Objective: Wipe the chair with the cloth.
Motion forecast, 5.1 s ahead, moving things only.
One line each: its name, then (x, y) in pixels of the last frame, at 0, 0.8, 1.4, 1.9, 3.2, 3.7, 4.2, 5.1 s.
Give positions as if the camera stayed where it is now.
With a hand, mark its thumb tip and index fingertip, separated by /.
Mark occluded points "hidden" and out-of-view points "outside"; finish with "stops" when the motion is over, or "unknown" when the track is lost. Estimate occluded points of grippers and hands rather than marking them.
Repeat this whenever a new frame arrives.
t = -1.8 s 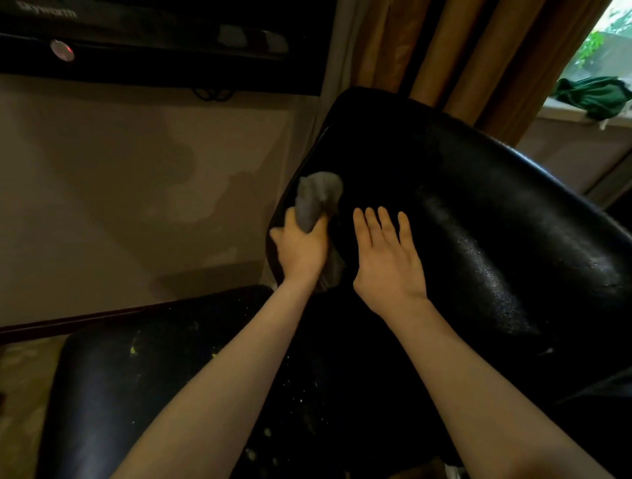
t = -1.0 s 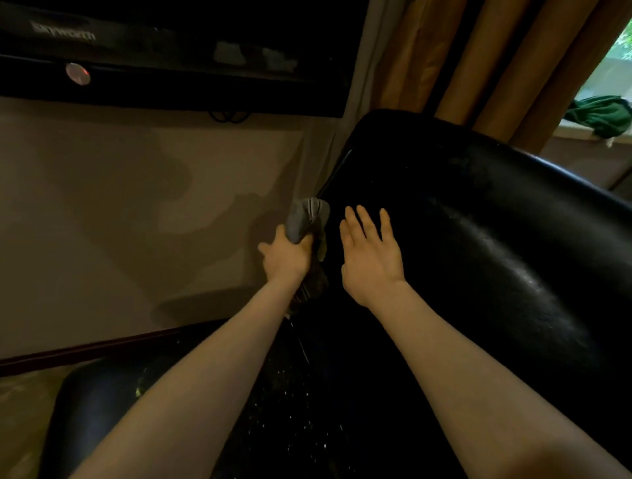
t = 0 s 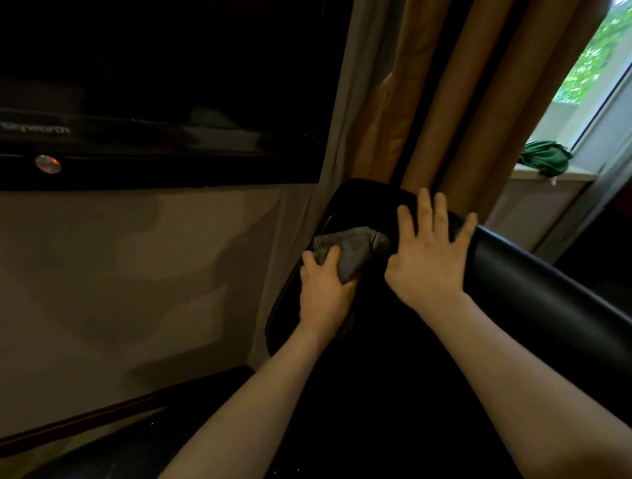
grey cloth with white tag: (351, 251) (395, 232) (314, 226) (407, 238) (273, 290) (306, 262) (270, 398) (388, 374)
left hand: (351, 270)/(337, 244) (380, 247)/(388, 219) (307, 229)/(298, 220) (405, 265)/(400, 237) (280, 292)/(262, 298) (304, 270)/(298, 259) (280, 384)/(269, 391) (387, 424)/(391, 378)
right hand: (390, 253)/(404, 199) (415, 257)/(432, 201) (402, 255)/(434, 200) (421, 251)/(433, 198) (398, 263)/(426, 201) (399, 262)/(427, 202) (400, 269)/(424, 201) (383, 475)/(396, 396)

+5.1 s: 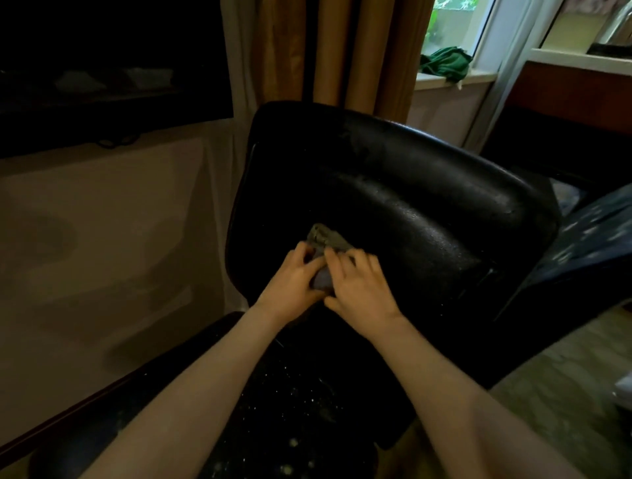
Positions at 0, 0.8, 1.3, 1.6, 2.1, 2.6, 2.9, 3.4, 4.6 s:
grey cloth with white tag: (325, 257) (229, 257) (258, 235) (249, 261) (295, 170) (243, 271) (239, 167) (230, 310) (233, 244)
left hand: (330, 291)/(330, 261) (223, 264)/(216, 252) (255, 245)/(251, 224) (240, 262)/(236, 246) (297, 198)/(295, 174) (247, 275)/(244, 260) (245, 176)/(239, 145) (221, 301)/(226, 286) (239, 257)/(233, 231)
right hand: (335, 326)/(335, 271) (249, 281)/(241, 238) (279, 238)/(274, 196) (271, 244)/(247, 200) (303, 196)/(286, 167) (266, 266)/(243, 244) (258, 181)/(240, 150) (246, 290)/(231, 276) (252, 255)/(243, 245)

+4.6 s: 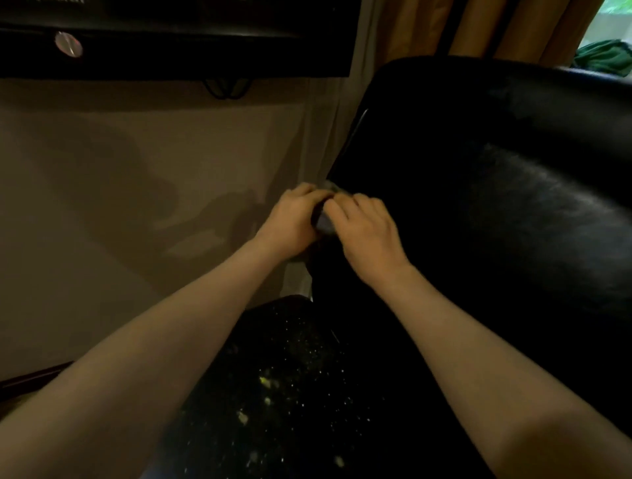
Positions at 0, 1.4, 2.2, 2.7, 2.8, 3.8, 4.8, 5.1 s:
grey cloth with white tag: (325, 212) (405, 358) (349, 338) (358, 309) (352, 318) (330, 326) (355, 382) (407, 445)
left hand: (329, 229)/(326, 199) (400, 360)/(408, 330) (338, 337)/(338, 320) (345, 299)/(360, 289) (340, 307)/(358, 295) (319, 316)/(330, 299) (341, 371)/(359, 349) (419, 447)/(422, 417)
right hand: (347, 228)/(337, 215) (437, 402)/(437, 363) (363, 405)/(366, 362) (394, 375)/(406, 329) (393, 376)/(405, 328) (393, 380)/(405, 335) (417, 474)/(419, 430) (412, 459)/(408, 425)

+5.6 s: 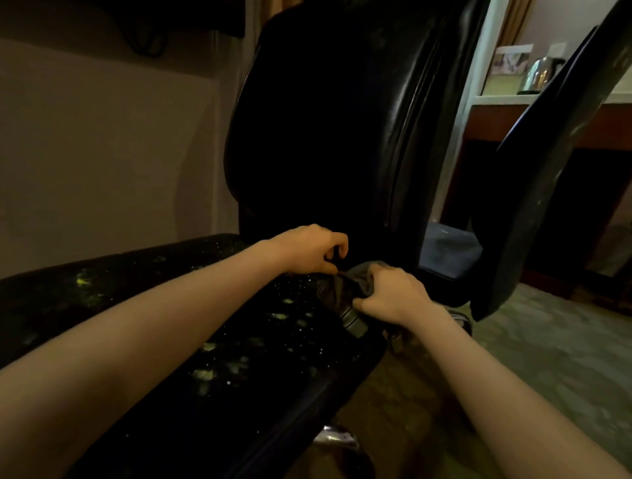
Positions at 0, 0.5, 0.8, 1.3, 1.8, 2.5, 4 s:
grey cloth with white tag: (350, 294) (340, 294) (331, 304) (301, 315) (249, 333) (159, 344) (299, 315)
left hand: (338, 268)/(345, 252) (293, 304)/(307, 285) (243, 368)/(255, 343) (236, 364)/(237, 342) (150, 337)/(169, 316) outside (173, 451)/(186, 411)
right hand: (353, 298)/(363, 272) (345, 300)/(357, 273) (332, 312)/(347, 293) (298, 317)/(322, 304) (238, 332)/(272, 312) (139, 330)/(176, 299) (290, 332)/(310, 312)

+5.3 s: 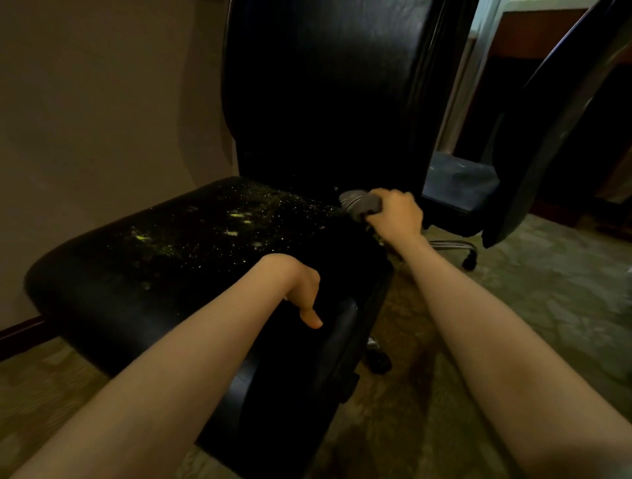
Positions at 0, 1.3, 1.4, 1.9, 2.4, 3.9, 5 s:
grey cloth with white tag: (363, 207) (326, 256) (323, 257) (272, 297) (276, 284) (242, 286) (205, 350)
left hand: (321, 321)/(303, 296) (247, 309)/(282, 277) (218, 334)/(247, 296) (206, 374)/(179, 359) (139, 388)/(122, 390) (140, 382)/(124, 378) (158, 379)/(138, 375)
right hand: (370, 210)/(370, 193) (326, 268)/(334, 242) (324, 272)/(332, 244) (265, 314)/(278, 284) (263, 290)/(284, 261) (227, 271)/(248, 238) (186, 326)/(208, 304)

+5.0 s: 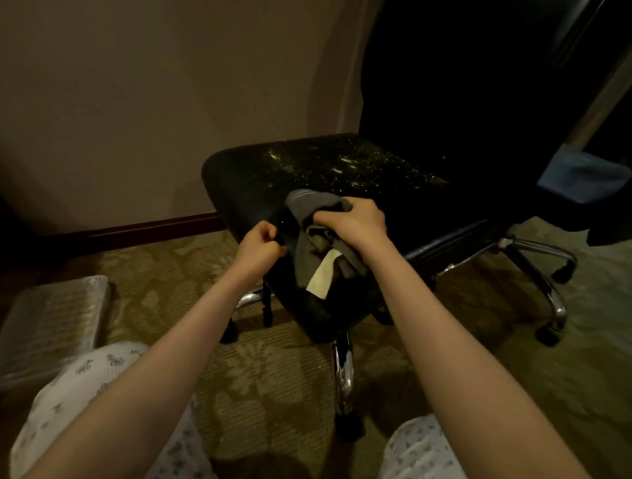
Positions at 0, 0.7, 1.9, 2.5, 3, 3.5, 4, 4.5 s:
grey cloth with white tag: (318, 235) (295, 185) (286, 212) (312, 251) (363, 229) (336, 219) (267, 224) (300, 214)
left hand: (280, 250)/(273, 238) (246, 227)/(250, 226) (250, 233)/(256, 224) (251, 217)/(261, 209) (279, 236)/(290, 224) (238, 216)/(247, 213) (206, 196)/(216, 188) (255, 216)/(251, 213)
right hand: (312, 211)/(325, 205) (294, 164)/(304, 159) (283, 189)/(293, 186) (310, 243)/(313, 224) (359, 224)/(372, 207) (330, 214)/(345, 195) (263, 204)/(268, 185) (298, 218)/(297, 200)

